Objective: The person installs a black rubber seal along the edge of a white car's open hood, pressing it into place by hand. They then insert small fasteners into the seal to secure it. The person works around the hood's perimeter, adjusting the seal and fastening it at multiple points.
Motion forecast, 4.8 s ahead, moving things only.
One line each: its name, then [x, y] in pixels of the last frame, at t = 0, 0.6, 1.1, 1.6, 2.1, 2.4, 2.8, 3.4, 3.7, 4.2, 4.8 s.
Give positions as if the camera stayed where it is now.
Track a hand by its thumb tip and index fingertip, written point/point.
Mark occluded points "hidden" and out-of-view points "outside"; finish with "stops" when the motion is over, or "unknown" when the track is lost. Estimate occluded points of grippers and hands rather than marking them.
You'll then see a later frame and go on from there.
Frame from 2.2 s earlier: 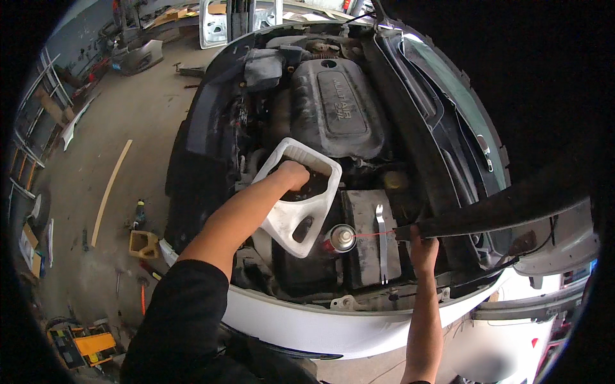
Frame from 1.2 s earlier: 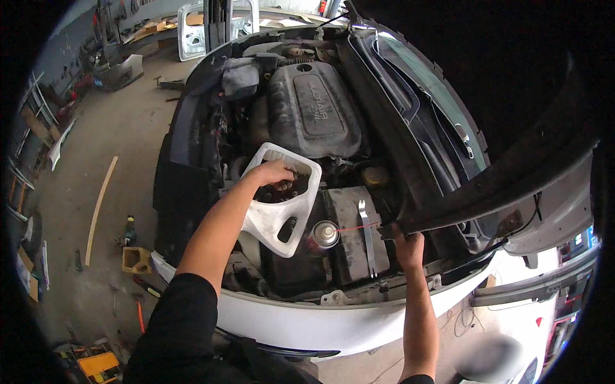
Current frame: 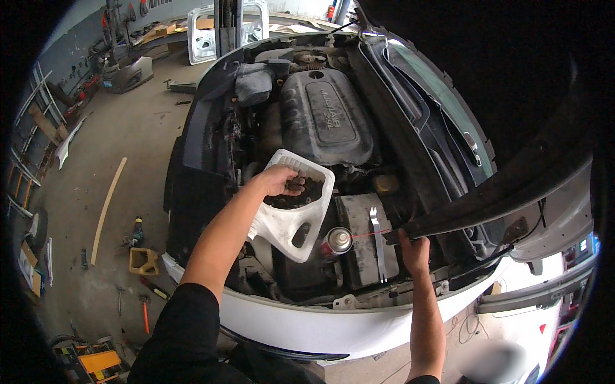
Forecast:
long black rubber seal: [500, 195] [497, 196] [501, 198] [508, 189] [520, 112] [515, 93] hidden hidden hidden hidden hidden
small dark fastener clip: [298, 180] hidden hidden hidden [331, 185] [338, 195] [371, 276] [346, 289] hidden hidden hidden
left hand: [298, 174]/[302, 176] [295, 170]/[301, 173] [308, 187]/[310, 184] [311, 179]/[311, 181] [320, 186]/[336, 186] [323, 205]/[342, 200] [364, 275]/[385, 278] [343, 280]/[349, 295] [410, 200]/[394, 194] [558, 166]/[530, 148] [594, 180]/[584, 163]
right hand: [402, 232]/[404, 231] [399, 233]/[401, 232] [396, 235]/[398, 236] [392, 237]/[394, 236] [391, 236]/[398, 232] [387, 240]/[395, 235] [402, 294]/[414, 280] [426, 321]/[435, 319] [439, 322]/[446, 321] [497, 314]/[502, 314] unknown

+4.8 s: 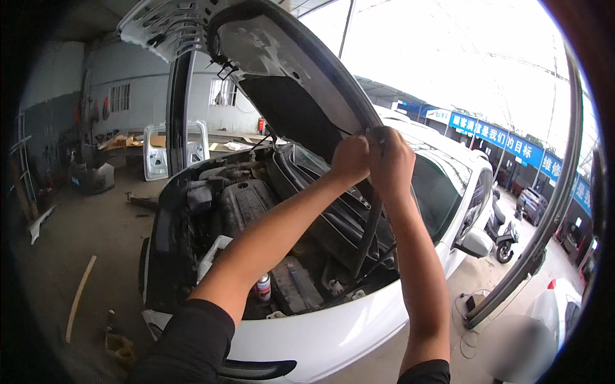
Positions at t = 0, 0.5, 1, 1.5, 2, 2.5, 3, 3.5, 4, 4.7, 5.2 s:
long black rubber seal: [359, 104] [338, 78] [334, 72] [334, 73] [350, 89] [353, 93] [353, 92] [345, 96] [341, 91] [333, 96] [328, 101]
white car hood: [312, 101] [312, 101] [312, 101] [295, 90] [298, 88] [296, 89] [292, 91] [293, 83] stops
small dark fastener clip: hidden hidden hidden [343, 97] [343, 100] [334, 98] [337, 96] [331, 100] [323, 97] hidden hidden
left hand: [379, 149]/[368, 148] [393, 149]/[386, 146] [361, 126]/[367, 128] [346, 99]/[346, 105] [343, 97]/[343, 100] [333, 99]/[333, 98] [340, 96]/[337, 99] [334, 99]/[329, 100] [330, 99]/[328, 100] [318, 100]/[319, 102] [317, 107]/[322, 106]
right hand: [374, 138]/[376, 136] [356, 106]/[359, 99] [359, 103]/[359, 94] [355, 103]/[356, 102] [364, 112]/[370, 109] [356, 110]/[361, 112] [359, 110]/[363, 110] [354, 122]/[352, 108] [347, 127]/[346, 103] [338, 130]/[340, 105] [331, 132]/[335, 110]

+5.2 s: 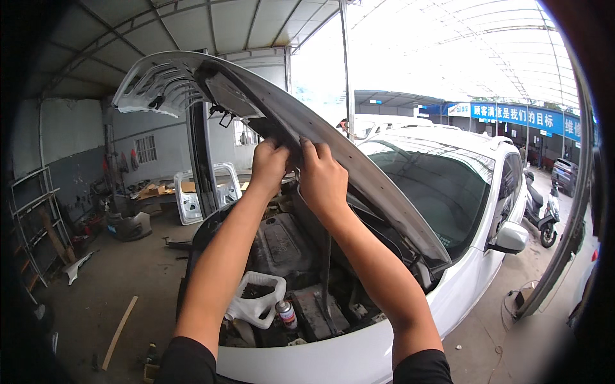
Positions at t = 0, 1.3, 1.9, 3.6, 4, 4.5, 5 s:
long black rubber seal: [290, 137] [287, 135] [291, 139] [302, 127] [303, 128] [318, 123] [312, 112]
white car hood: [279, 120] [284, 121] [284, 123] [291, 121] [295, 116] [284, 119] [266, 134]
left hand: [291, 143]/[296, 141] [285, 144]/[291, 142] [284, 141]/[278, 152] [294, 134]/[293, 144] [297, 129]/[296, 126] [305, 126]/[300, 126] [301, 127]/[299, 133]
right hand: [308, 164]/[307, 142] [309, 164]/[305, 140] [312, 160]/[310, 136] [323, 149]/[324, 149] [322, 147]/[324, 149] [319, 142]/[337, 139] [324, 130]/[340, 130]

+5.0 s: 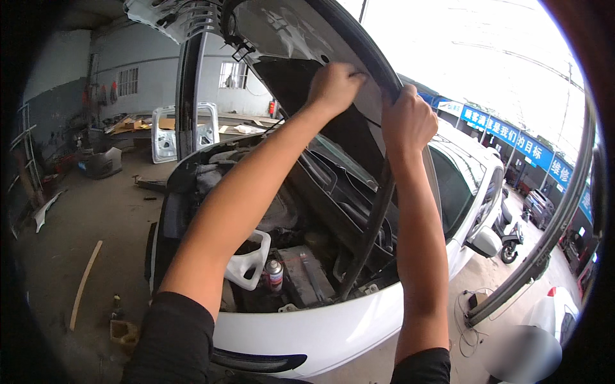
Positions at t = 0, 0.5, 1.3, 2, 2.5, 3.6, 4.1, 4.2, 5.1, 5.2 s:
long black rubber seal: [382, 72] [389, 68] [381, 64] [384, 63] [387, 67] [386, 68] [389, 71] [388, 70] [394, 73] [396, 79]
white car hood: [322, 77] [327, 88] [323, 74] [324, 75] [321, 81] [318, 79] [323, 76] [323, 78] [329, 86] [332, 87]
left hand: [365, 83]/[356, 87] [302, 193]/[305, 202] [388, 85]/[377, 96] [382, 77]/[385, 95] [381, 76]/[390, 97] [385, 85]/[377, 89] [381, 88]/[382, 92] [383, 88]/[384, 94] [386, 88]/[383, 98] [389, 88]/[386, 99]
right hand: [391, 94]/[406, 101] [395, 93]/[413, 97] [396, 96]/[396, 85] [398, 92]/[396, 85] [397, 97]/[398, 91] [394, 98]/[397, 96] [395, 93]/[404, 87] [397, 94]/[409, 86] [399, 89]/[416, 87] [401, 93]/[417, 91]

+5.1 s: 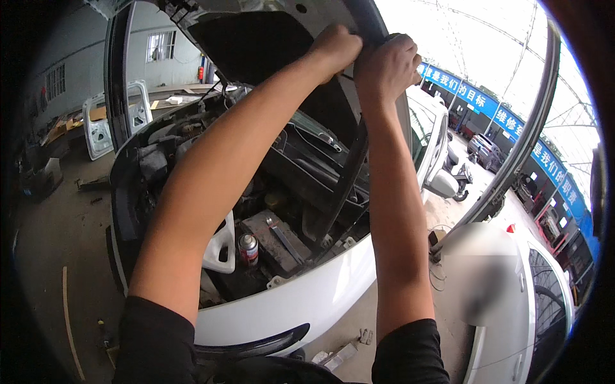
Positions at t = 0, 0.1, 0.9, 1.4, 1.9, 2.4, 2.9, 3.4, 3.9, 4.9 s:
long black rubber seal: [370, 27] [373, 33] [366, 77] [367, 84] [372, 83] [370, 88] [371, 87] [375, 83] [378, 83] [381, 71]
white car hood: [293, 38] [294, 40] [302, 58] [298, 63] [310, 68] [305, 62] [298, 60] [295, 58] [300, 58] [311, 52]
left hand: [361, 41]/[356, 51] [365, 41]/[360, 53] [354, 39]/[339, 44] [342, 34]/[338, 42] [355, 41]/[340, 45] [354, 39]/[341, 42] [349, 30]/[346, 38] [349, 38]/[335, 36] [345, 35]/[335, 30] [361, 37]/[352, 36]
right hand: [375, 43]/[394, 43] [379, 47]/[395, 47] [359, 142]/[375, 137] [363, 143]/[369, 147] [367, 144]/[374, 150] [366, 147]/[375, 153] [370, 148]/[379, 154] [379, 142]/[388, 148] [380, 140]/[389, 143] [382, 120]/[388, 124]

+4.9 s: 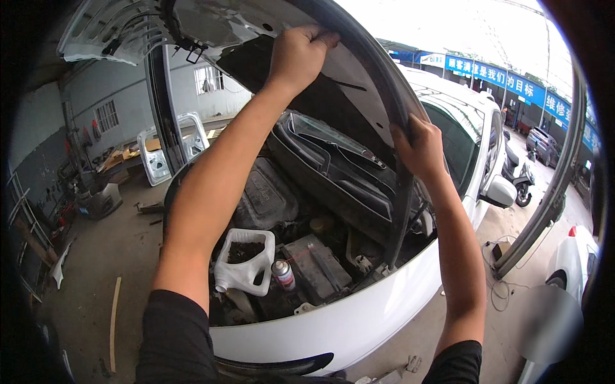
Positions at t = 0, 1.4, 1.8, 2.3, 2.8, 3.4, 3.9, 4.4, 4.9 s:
long black rubber seal: [380, 69] [389, 74] [382, 81] [368, 93] [376, 98] [376, 98] [376, 98] [376, 98] [392, 113]
white car hood: [327, 67] [338, 75] [320, 71] [336, 89] stops
small dark fastener clip: hidden hidden hidden hidden hidden hidden [234, 232] [297, 243] [353, 194]
left hand: [337, 37]/[331, 39] [337, 28]/[322, 30] [330, 99]/[315, 116] [294, 264]/[296, 264] [229, 296]/[226, 287] [209, 322]/[209, 317] [216, 282]/[219, 280] [295, 251]/[288, 244] [351, 197]/[348, 196]
right hand: [397, 127]/[406, 131] [403, 123]/[418, 131] [402, 130]/[419, 129] [374, 180]/[395, 150] [279, 238]/[279, 233] [262, 247]/[263, 245] [236, 233]/[239, 233] [302, 246]/[301, 237] [390, 198]/[408, 185]

